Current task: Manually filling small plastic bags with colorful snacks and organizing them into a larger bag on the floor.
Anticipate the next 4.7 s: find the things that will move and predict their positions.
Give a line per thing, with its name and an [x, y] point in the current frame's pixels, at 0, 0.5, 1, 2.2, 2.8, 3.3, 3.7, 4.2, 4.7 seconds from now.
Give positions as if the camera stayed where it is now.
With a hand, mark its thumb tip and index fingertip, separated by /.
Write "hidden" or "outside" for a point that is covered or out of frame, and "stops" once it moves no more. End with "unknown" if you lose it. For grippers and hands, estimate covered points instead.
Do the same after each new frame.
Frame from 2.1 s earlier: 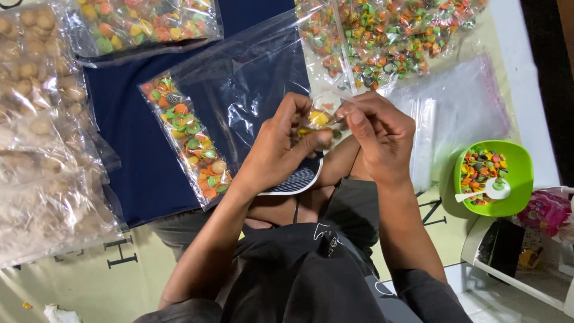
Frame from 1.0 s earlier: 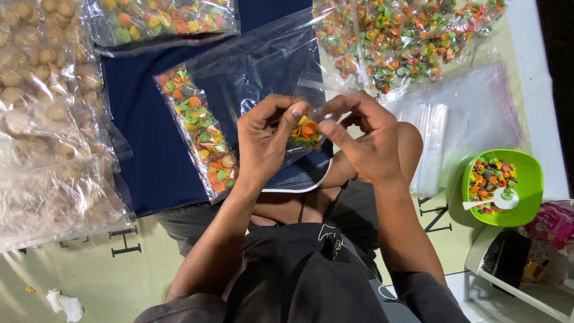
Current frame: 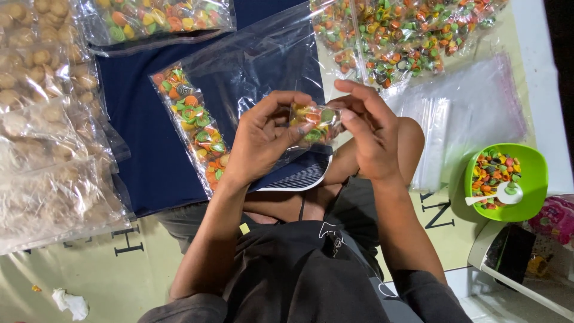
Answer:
large clear plastic bag with a row of snack packets: [259, 95] [259, 95] [259, 95] [282, 99] [282, 120] [292, 119] [292, 118] [277, 112] [278, 113]
small snack packet, mostly yellow and green: [315, 124] [320, 129] [327, 192] [388, 85] [383, 165] [394, 149] [364, 150] [310, 131] [246, 86]
left hand: [311, 124]/[311, 102] [315, 138]/[315, 116] [319, 180]/[334, 181] [252, 119]/[228, 81] [362, 180]/[333, 138] [332, 147]/[335, 141] [333, 150]/[345, 131] [332, 162]/[340, 135] [336, 165]/[345, 139]
right hand: [344, 112]/[333, 95] [340, 136]/[332, 117] [341, 165]/[315, 165] [399, 89]/[406, 71] [394, 163]/[396, 149] [405, 149]/[412, 140] [375, 148]/[379, 136] [334, 140]/[325, 111] [272, 121]/[255, 78]

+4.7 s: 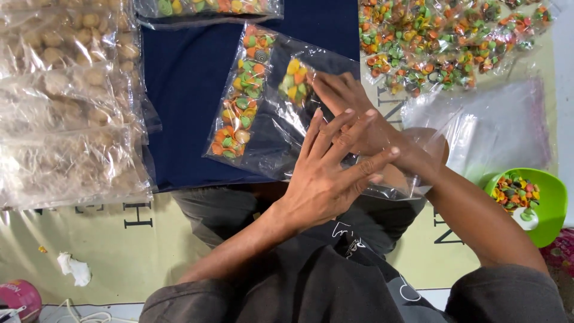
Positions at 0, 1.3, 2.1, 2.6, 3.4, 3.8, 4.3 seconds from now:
large clear plastic bag with a row of snack packets: [323, 115] [325, 127] [299, 117] [293, 115] stops
small snack packet, mostly yellow and green: [297, 83] [291, 54] [246, 56] stops
left hand: [378, 176]/[395, 152] [288, 86]/[274, 45] [282, 89]/[273, 46] [279, 94]/[269, 46] [281, 88]/[273, 39] stops
right hand: [317, 122]/[310, 76] [301, 133]/[288, 87] [378, 112]/[374, 89] [389, 99]/[392, 91] [414, 85]/[414, 75] [411, 103]/[430, 80] [419, 103]/[418, 101]

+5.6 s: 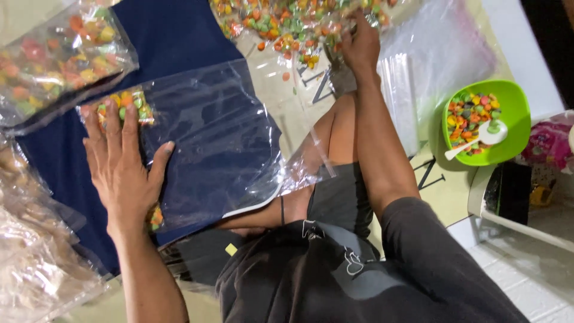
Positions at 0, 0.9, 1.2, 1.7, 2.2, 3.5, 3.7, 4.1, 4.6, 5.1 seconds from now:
small snack packet, green, orange and yellow: [341, 34] [302, 146] [282, 150] [273, 159] [264, 159] [272, 170] [262, 164] [280, 165] [259, 158] [254, 168]
left hand: [171, 149]/[131, 110] [296, 188]/[266, 128] [287, 168]/[276, 153] [269, 156]/[269, 145] [261, 153]/[265, 145] [261, 153]/[266, 147] [245, 148]/[256, 145] [274, 160]/[267, 143] [241, 152]/[246, 143] [237, 158]/[243, 153]
right hand: [347, 38]/[347, 20] [318, 121]/[304, 84] [312, 125]/[301, 81] [281, 138]/[278, 141] [276, 148]/[277, 147] [273, 133]/[273, 134] [268, 145]/[268, 129] [278, 129]/[274, 128] [269, 144]/[264, 136] [272, 149]/[259, 147]

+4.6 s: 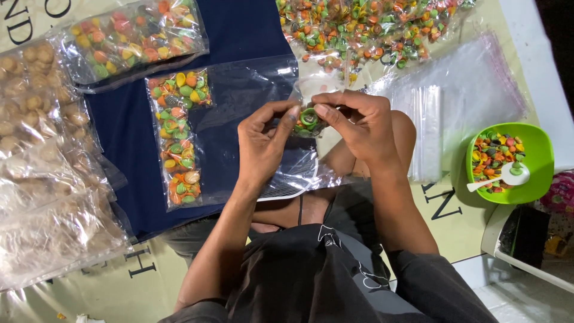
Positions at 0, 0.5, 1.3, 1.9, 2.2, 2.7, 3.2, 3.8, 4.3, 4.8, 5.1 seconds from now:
large clear plastic bag with a row of snack packets: [252, 128] [252, 128] [252, 128] [252, 128] [252, 128] [252, 128] [251, 129] [250, 128] [235, 129] [231, 135] [231, 143]
small snack packet, green, orange and yellow: [308, 120] [301, 129] [304, 121] [306, 104] [291, 111] [321, 106] [373, 95] [320, 131] [284, 120] [236, 142] [213, 138]
left hand: [295, 111]/[301, 104] [289, 117]/[296, 112] [303, 128]/[299, 112] [313, 130]/[289, 102] [303, 126]/[290, 101] [321, 119]/[307, 89] [337, 138]/[323, 123] [338, 141]/[312, 132] [310, 142]/[304, 138] [306, 148]/[296, 141] [305, 156]/[294, 147]
right hand: [320, 109]/[316, 103] [320, 115]/[310, 111] [318, 123]/[312, 92] [307, 121]/[312, 98] [299, 140]/[301, 114] [335, 120]/[347, 90] [380, 99]/[388, 81] [334, 131]/[333, 114] [310, 123]/[302, 112] [272, 152]/[239, 136] [250, 161]/[221, 135]

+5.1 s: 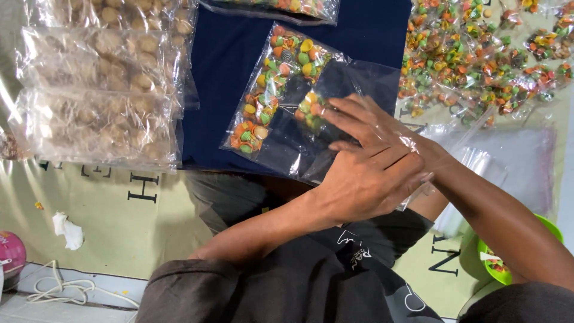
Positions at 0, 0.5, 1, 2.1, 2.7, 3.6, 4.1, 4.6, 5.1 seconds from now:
small snack packet, green, orange and yellow: [311, 110] [305, 90] [306, 90] [306, 85] stops
small snack packet, mostly orange and yellow: hidden hidden hidden hidden [421, 120] [421, 120] [421, 120] [423, 122] [433, 119]
left hand: [422, 174]/[416, 162] [397, 167]/[397, 151] [297, 108]/[294, 67] [317, 119]/[317, 70] [312, 118]/[322, 88] stops
right hand: [333, 149]/[320, 111] [325, 129]/[308, 94] [317, 151]/[306, 113] [483, 139]/[489, 129] [423, 118]/[440, 117] [424, 105]/[437, 106] [413, 112]/[435, 108] [429, 108]/[433, 112] [439, 107]/[444, 108]

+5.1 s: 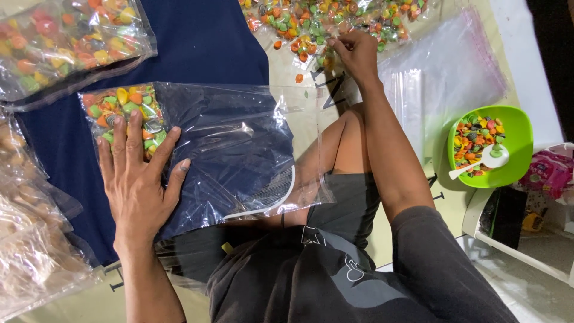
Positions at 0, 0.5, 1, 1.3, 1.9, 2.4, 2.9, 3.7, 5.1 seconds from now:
small snack packet, mostly orange and yellow: [330, 60] [331, 73] [332, 90] [320, 170] [306, 163] [290, 165] [286, 167] [290, 163] [275, 175]
left hand: [186, 161]/[175, 129] [185, 161]/[175, 130] [191, 160]/[180, 126] [317, 192]/[314, 125] [320, 173]/[314, 140] [303, 159]/[305, 139] [299, 161]/[301, 142] [286, 149]/[292, 138] [279, 168]/[278, 151]
right hand: [332, 43]/[337, 40] [335, 64]/[336, 60] [361, 92]/[362, 85] [344, 155]/[344, 150] [329, 141]/[338, 117] [312, 141]/[316, 122] [306, 137]/[304, 138] [294, 146]/[299, 126] [307, 158]/[295, 147]

